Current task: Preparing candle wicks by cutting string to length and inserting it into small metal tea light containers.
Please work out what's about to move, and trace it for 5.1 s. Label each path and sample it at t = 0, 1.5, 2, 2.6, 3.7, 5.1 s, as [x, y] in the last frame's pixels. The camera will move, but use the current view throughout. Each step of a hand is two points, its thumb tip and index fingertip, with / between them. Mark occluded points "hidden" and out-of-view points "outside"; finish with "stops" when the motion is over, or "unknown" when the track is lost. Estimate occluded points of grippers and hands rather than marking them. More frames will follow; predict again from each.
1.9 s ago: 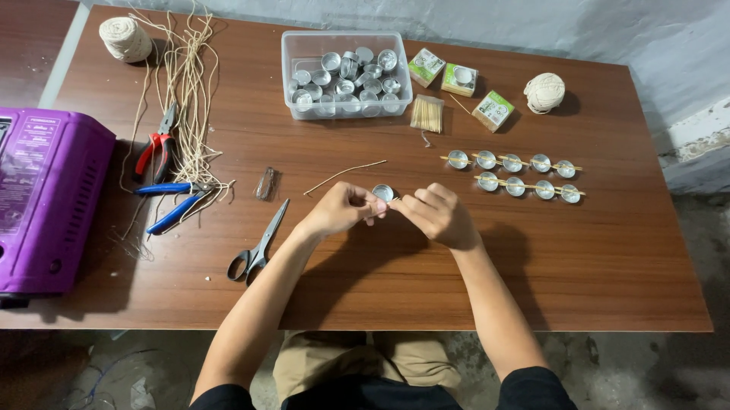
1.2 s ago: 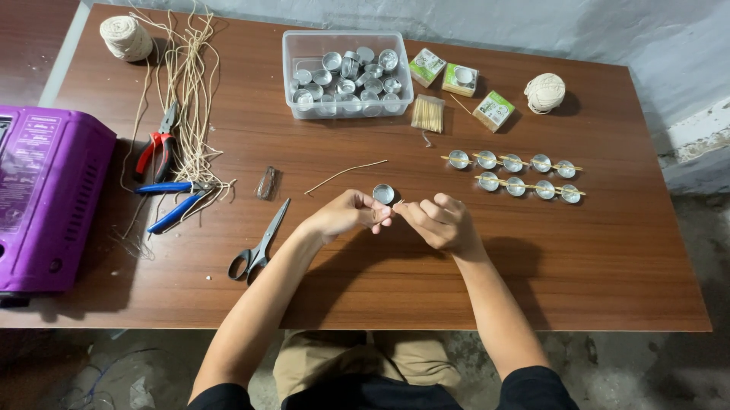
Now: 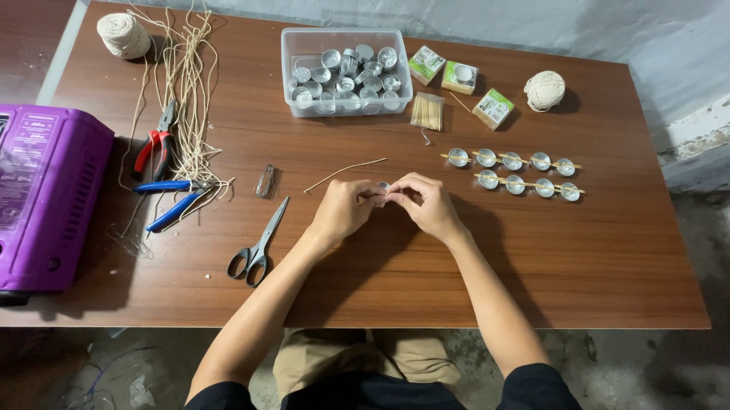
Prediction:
wooden stick wick holder: [384, 195] [385, 203] [385, 201] [385, 201] [384, 187] [329, 155]
left hand: [382, 202]/[385, 196] [385, 213]/[383, 208] [384, 211]/[379, 205] [385, 208]/[382, 200] [385, 189]/[386, 172] [309, 162]/[307, 153]
right hand: [389, 193]/[389, 192] [389, 204]/[392, 206] [391, 204]/[387, 200] [390, 203]/[388, 201] [388, 200]/[387, 176] [397, 169]/[399, 160]

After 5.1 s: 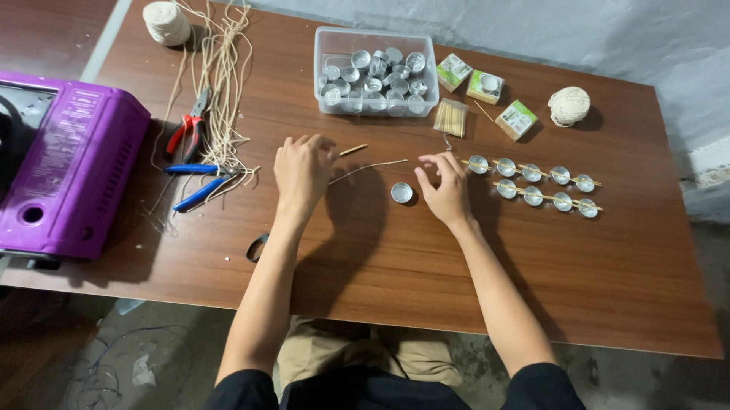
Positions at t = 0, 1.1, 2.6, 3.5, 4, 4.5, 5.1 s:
black-handled scissors: [258, 246] [350, 236] [371, 206] [373, 206] [373, 202] [373, 200] [372, 196]
long piece of wick string: [367, 166] [367, 166] [372, 135] [397, 181] [400, 176] [396, 174] [394, 166]
left hand: [333, 156]/[332, 147] [313, 210]/[308, 205] [352, 177]/[352, 169] [356, 176]/[351, 169] [358, 172]/[354, 169] [361, 171]/[356, 167] [362, 168]/[355, 162]
right hand: [418, 169]/[420, 161] [350, 266]/[356, 252] [375, 215]/[362, 216] [373, 221]/[365, 221] [371, 218]/[365, 215] [371, 214]/[365, 213] [369, 212]/[364, 210]

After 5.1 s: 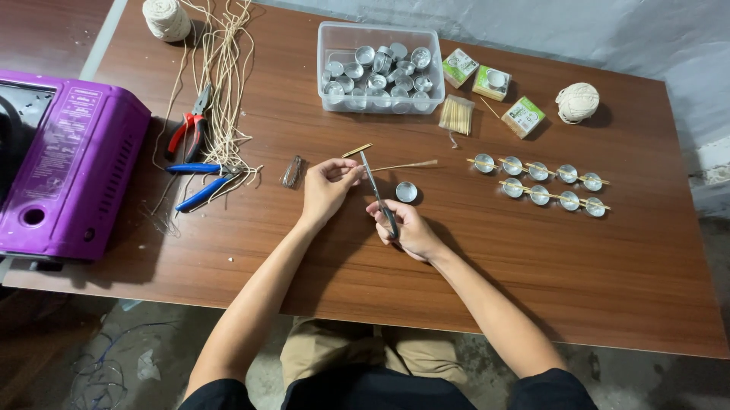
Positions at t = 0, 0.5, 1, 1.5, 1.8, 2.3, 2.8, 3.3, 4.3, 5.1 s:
black-handled scissors: [379, 197] [402, 189] [413, 190] [387, 209] [304, 230] [282, 243] [292, 232] stops
wooden stick wick holder: [357, 150] [357, 150] [357, 150] [357, 150] [357, 150] [357, 150] [359, 149] [400, 173] [412, 185] [409, 186]
short snippet of wick string: hidden hidden [364, 200] [364, 200] [364, 200] [364, 200] [375, 213] hidden hidden hidden
left hand: [368, 168]/[361, 162] [362, 187]/[360, 182] [364, 213]/[354, 188] [393, 253]/[381, 205] [315, 261]/[291, 226] [299, 274]/[270, 231] [351, 159]/[345, 147] [393, 175]/[389, 171] [403, 185]/[402, 178] [400, 190]/[401, 184]
right hand: [375, 212]/[370, 211] [397, 212]/[386, 191] [397, 210]/[393, 183] [378, 232]/[379, 209] [381, 224]/[377, 216] [377, 216]/[369, 204] [379, 215]/[382, 212] [426, 181]/[423, 179] [422, 188]/[422, 181] [420, 191]/[418, 186]

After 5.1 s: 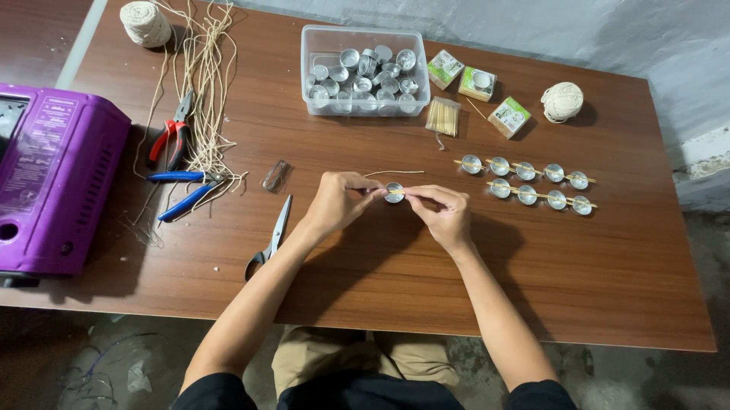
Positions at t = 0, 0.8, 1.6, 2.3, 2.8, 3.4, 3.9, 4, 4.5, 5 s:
left hand: [386, 196]/[387, 189] [385, 194]/[386, 183] [387, 196]/[387, 185] [400, 205]/[399, 192] [400, 205]/[397, 192] [394, 195]/[392, 190] [392, 197]/[392, 192] [392, 198]/[392, 193] [391, 197]/[394, 192] [385, 192]/[388, 183]

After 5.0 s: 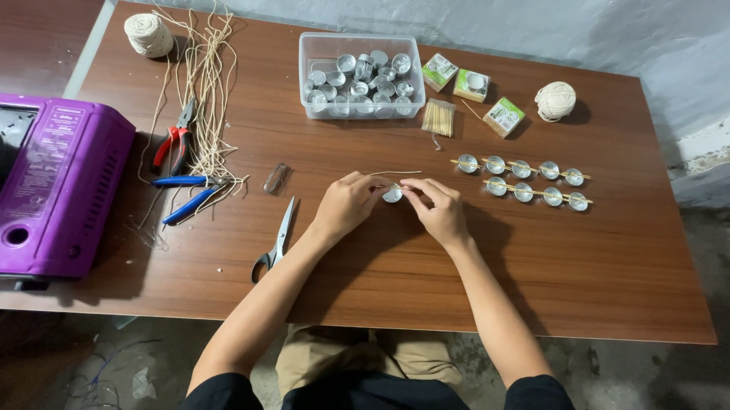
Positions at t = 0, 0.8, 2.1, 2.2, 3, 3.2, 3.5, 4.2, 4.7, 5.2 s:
left hand: [383, 191]/[386, 183] [385, 191]/[384, 186] [387, 190]/[382, 192] [387, 190]/[381, 192] [386, 190]/[383, 189] [384, 190]/[382, 187] [382, 188]/[381, 186] [380, 191]/[374, 190] stops

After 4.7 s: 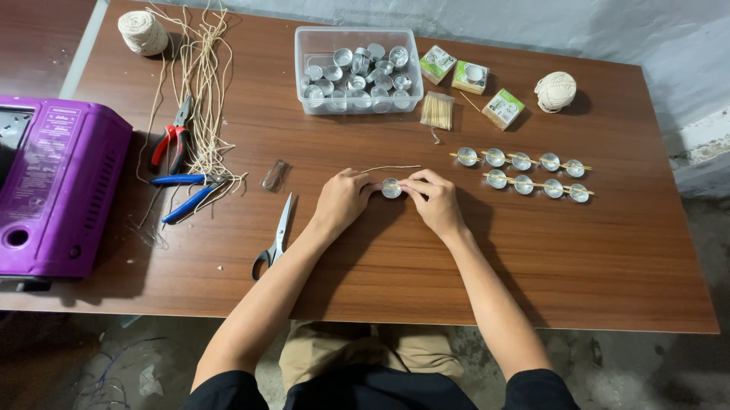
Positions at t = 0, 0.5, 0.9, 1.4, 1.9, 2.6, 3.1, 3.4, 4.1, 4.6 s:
small metal tea light cup: [391, 188] [391, 188] [391, 188] [391, 188] [391, 188] [412, 188] [458, 180] [464, 179] stops
wooden stick wick holder: [391, 186] [392, 187] [392, 187] [392, 185] [391, 185] [412, 185] [457, 177] [464, 176] stops
right hand: [400, 188]/[398, 183] [403, 188]/[398, 185] [402, 187]/[399, 184] [403, 187]/[400, 181] [395, 207]/[396, 171] [411, 200]/[413, 179] [455, 195]/[459, 172] [461, 195]/[464, 172] [466, 195]/[468, 170] [467, 195]/[469, 171]

